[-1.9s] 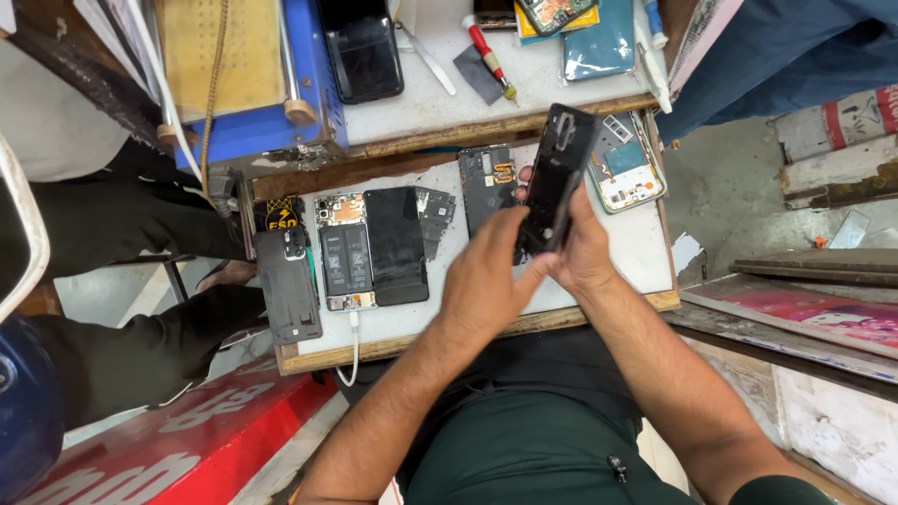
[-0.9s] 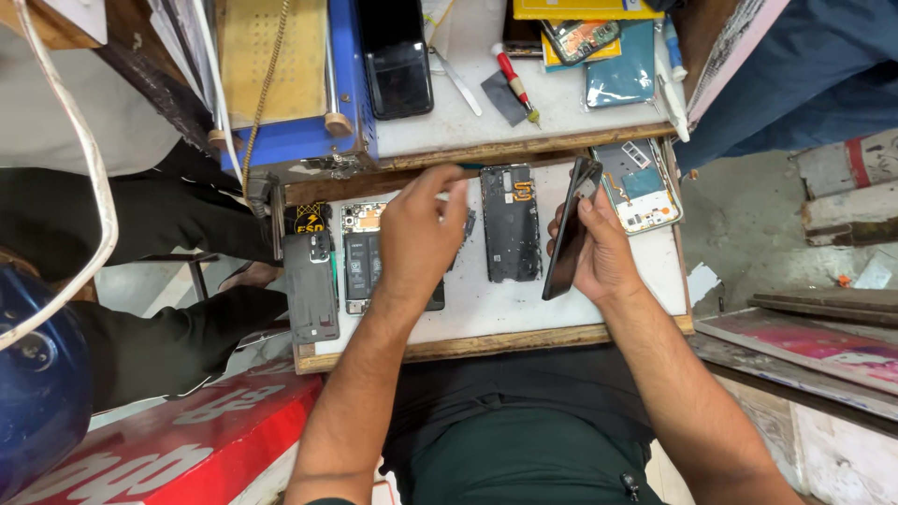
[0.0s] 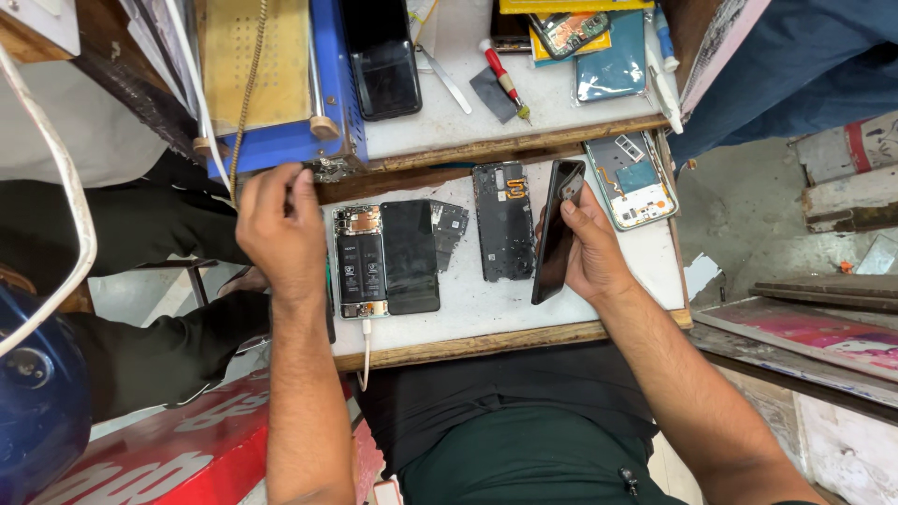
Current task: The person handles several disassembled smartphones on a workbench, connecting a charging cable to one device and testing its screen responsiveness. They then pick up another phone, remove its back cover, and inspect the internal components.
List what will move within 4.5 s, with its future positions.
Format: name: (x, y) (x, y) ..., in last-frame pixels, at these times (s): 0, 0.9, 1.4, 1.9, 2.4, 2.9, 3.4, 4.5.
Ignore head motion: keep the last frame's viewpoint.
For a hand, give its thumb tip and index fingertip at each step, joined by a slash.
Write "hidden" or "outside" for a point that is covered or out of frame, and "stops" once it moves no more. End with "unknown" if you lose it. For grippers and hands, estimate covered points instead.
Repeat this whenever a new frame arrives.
left hand: (303, 174)/(293, 166) (350, 212)/(331, 182) (538, 204)/(546, 191) (546, 223)/(549, 210) (545, 223)/(547, 209) (547, 224)/(546, 207) (546, 225)/(545, 208) (534, 218)/(537, 212)
right hand: (566, 203)/(551, 175) (565, 210)/(552, 182) (570, 213)/(552, 193) (574, 216)/(553, 195) (572, 214)/(562, 193) (569, 216)/(567, 180) (567, 216)/(569, 179) (565, 213)/(548, 189)

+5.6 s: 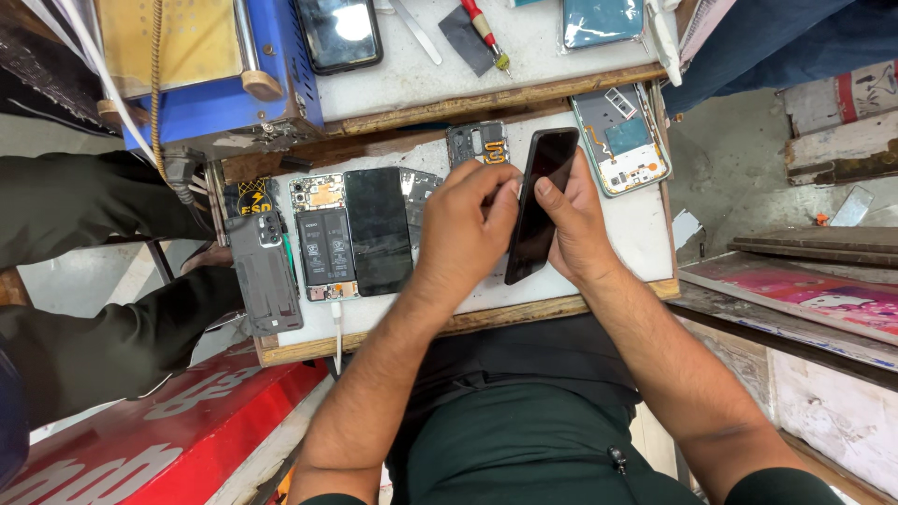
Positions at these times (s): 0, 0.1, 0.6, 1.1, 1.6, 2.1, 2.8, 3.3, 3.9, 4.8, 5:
black smartphone: (540, 205) (539, 206) (540, 210) (526, 206) (526, 206) (526, 204) (536, 207) (535, 204) (535, 207) (542, 193) (507, 225)
left hand: (515, 184)/(515, 174) (510, 185)/(511, 176) (512, 181)/(519, 184) (282, 151)/(276, 152) (475, 186)/(480, 184) (485, 181)/(483, 186) (496, 181)/(494, 173) (490, 176)/(492, 157) (474, 181)/(485, 160) (504, 245)/(493, 215) (451, 223)/(441, 190)
right hand: (542, 182)/(545, 144) (539, 182)/(539, 146) (541, 180)/(524, 163) (528, 183)/(516, 150) (522, 188)/(527, 147) (519, 192)/(529, 147) (530, 190)/(530, 155) (530, 187)/(532, 150) (531, 186)/(531, 152) (560, 199)/(560, 157) (531, 249)/(553, 222)

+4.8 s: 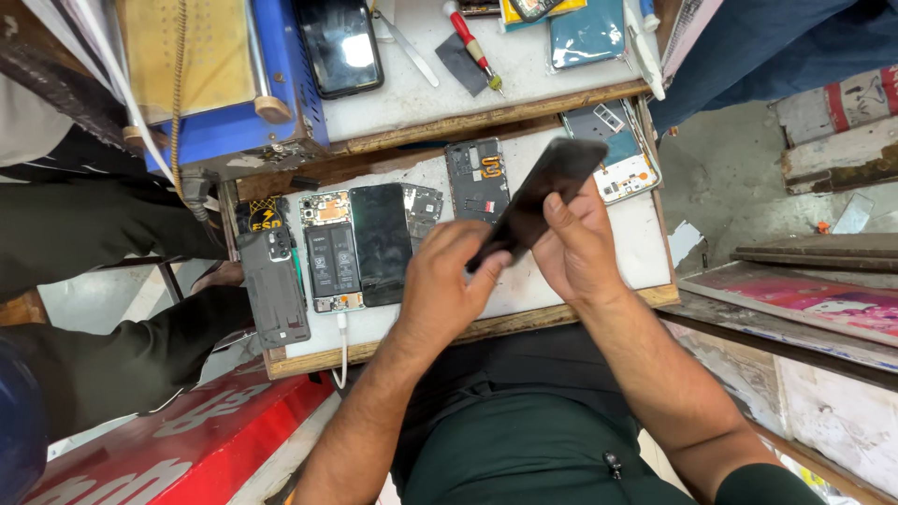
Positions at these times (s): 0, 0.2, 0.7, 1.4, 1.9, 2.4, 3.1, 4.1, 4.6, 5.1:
black smartphone: (537, 203) (504, 234) (456, 195) (466, 189) (471, 190) (469, 189) (464, 186) (462, 187) (468, 189) (488, 197)
left hand: (502, 255)/(491, 226) (451, 234)/(440, 203) (435, 198)/(472, 149) (493, 209)/(446, 153) (495, 208)/(448, 153) (496, 209)/(445, 153) (494, 210)/(436, 155) (484, 206)/(440, 154) (500, 210)/(441, 152) (518, 227)/(461, 154)
right hand: (555, 208)/(554, 170) (529, 258)/(549, 230) (489, 265)/(493, 227) (511, 246)/(506, 220) (514, 242)/(510, 223) (512, 235)/(509, 221) (509, 232)/(509, 216) (512, 247)/(509, 227) (516, 233)/(513, 217) (525, 217)/(517, 189)

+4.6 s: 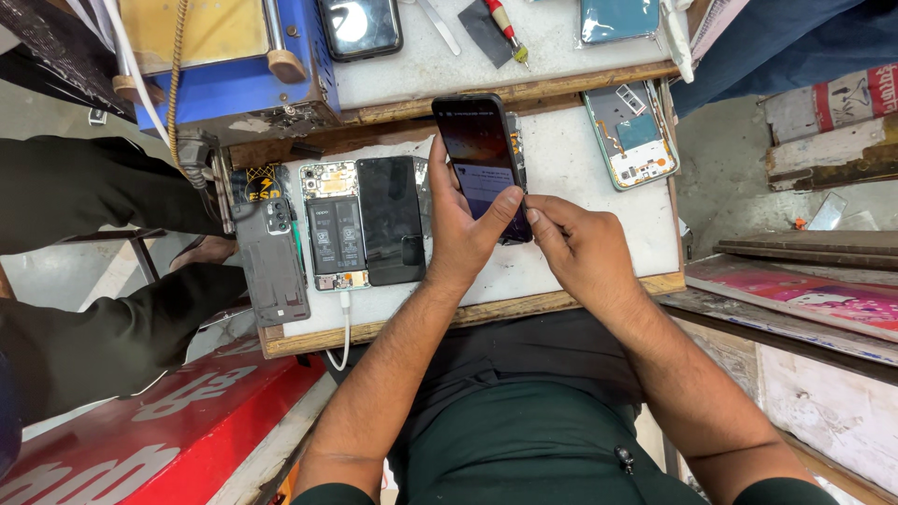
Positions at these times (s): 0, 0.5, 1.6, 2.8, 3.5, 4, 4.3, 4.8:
black smartphone: (481, 168) (504, 177) (538, 210) (565, 222) (586, 238) (596, 243) (595, 224) (573, 239)
left hand: (516, 191)/(454, 128) (533, 209)/(475, 131) (550, 234)/(499, 170) (557, 241)/(536, 194) (569, 260)/(562, 222) (573, 274)/(569, 245) (398, 184)/(394, 170) (286, 123)/(270, 121)
right hand: (530, 215)/(525, 199) (542, 199)/(534, 169) (600, 213)/(580, 190) (602, 234)/(568, 193) (619, 238)/(608, 211) (613, 238)/(605, 216) (620, 221)/(621, 205) (604, 227)/(581, 221)

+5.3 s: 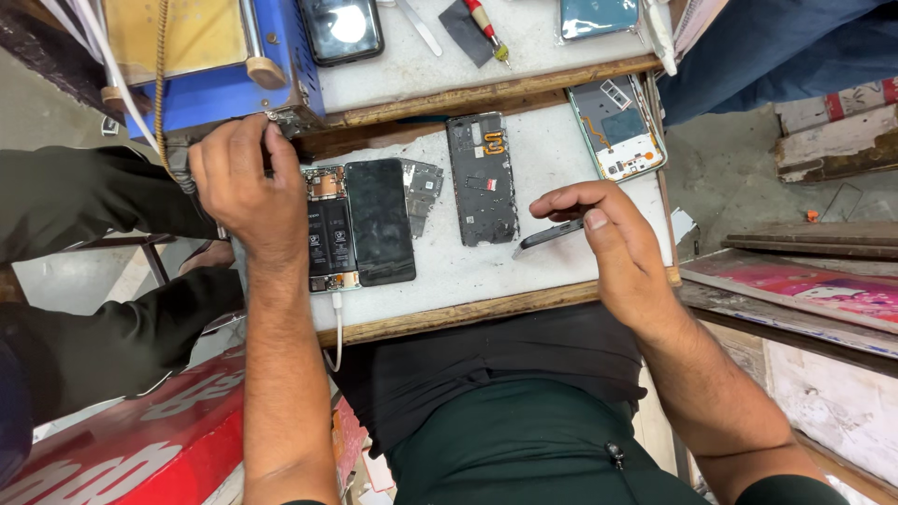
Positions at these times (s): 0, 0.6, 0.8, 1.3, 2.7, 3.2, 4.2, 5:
black smartphone: (553, 233) (554, 229) (549, 229) (547, 229) (562, 231) (564, 231) (435, 206) (446, 180)
left hand: (268, 131)/(261, 118) (315, 177)/(304, 154) (459, 241)/(470, 224) (508, 244)/(512, 230) (529, 250)/(547, 225) (534, 256)/(562, 231) (415, 202)/(416, 168) (471, 185)/(414, 143)
right hand: (593, 213)/(557, 205) (562, 226)/(550, 215) (559, 227)/(548, 219) (563, 224)/(545, 219) (580, 239)/(559, 217) (642, 252)/(589, 212) (521, 233)/(513, 217) (526, 235)/(516, 214)

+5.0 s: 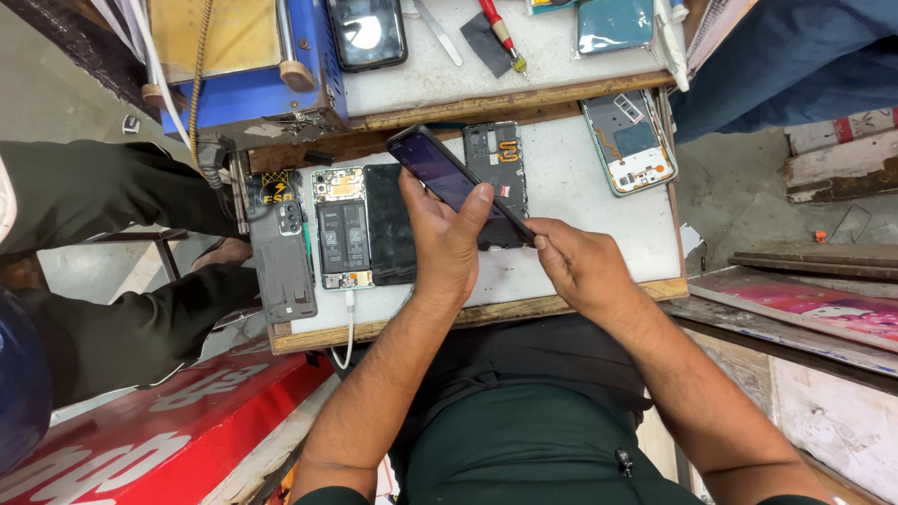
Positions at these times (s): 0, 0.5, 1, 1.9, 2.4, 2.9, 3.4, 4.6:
black smartphone: (460, 185) (470, 186) (490, 190) (504, 190) (513, 187) (502, 184) (547, 182) (588, 164)
left hand: (486, 191)/(430, 148) (513, 202)/(453, 145) (519, 203)/(472, 138) (531, 229)/(466, 119) (525, 234)/(479, 121) (538, 213)/(471, 108) (497, 180)/(501, 145) (505, 215)/(517, 193)
right hand: (536, 242)/(528, 221) (535, 249)/(530, 231) (530, 217)/(526, 195) (551, 172)/(541, 143) (569, 169)/(550, 164) (571, 167)/(541, 143) (625, 114)/(569, 99) (708, 126)/(659, 90)

